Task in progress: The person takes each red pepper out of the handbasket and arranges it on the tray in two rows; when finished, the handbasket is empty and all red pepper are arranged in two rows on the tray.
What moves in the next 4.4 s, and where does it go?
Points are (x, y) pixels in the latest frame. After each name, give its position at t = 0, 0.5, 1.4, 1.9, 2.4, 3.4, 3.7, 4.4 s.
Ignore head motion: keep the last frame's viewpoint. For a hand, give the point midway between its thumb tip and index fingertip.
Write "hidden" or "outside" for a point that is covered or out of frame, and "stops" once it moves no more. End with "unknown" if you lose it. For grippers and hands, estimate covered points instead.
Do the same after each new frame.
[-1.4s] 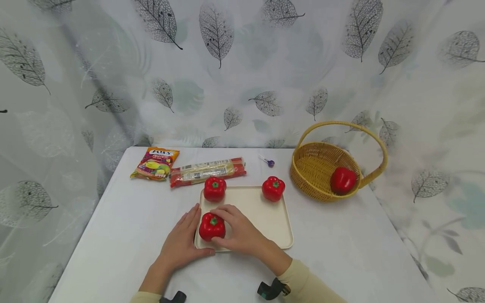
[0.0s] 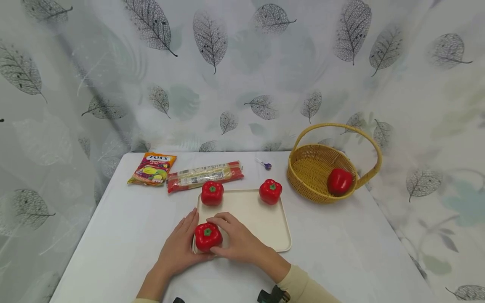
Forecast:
right hand: (210, 236) (210, 235) (258, 193) (296, 175) (321, 171) (330, 173) stops

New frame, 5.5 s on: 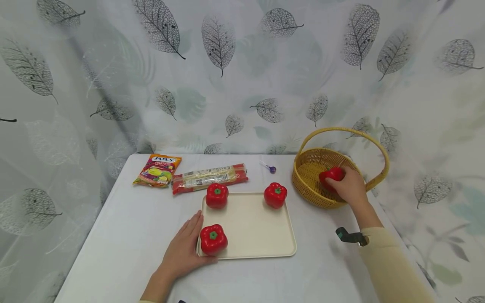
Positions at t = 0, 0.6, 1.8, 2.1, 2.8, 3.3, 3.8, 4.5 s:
red bell pepper: (331, 178) (327, 175) (308, 187) (302, 194) (287, 212) (283, 223) (281, 232) (281, 233)
right hand: (336, 174) (334, 172) (317, 187) (311, 195) (296, 212) (291, 224) (288, 232) (289, 233)

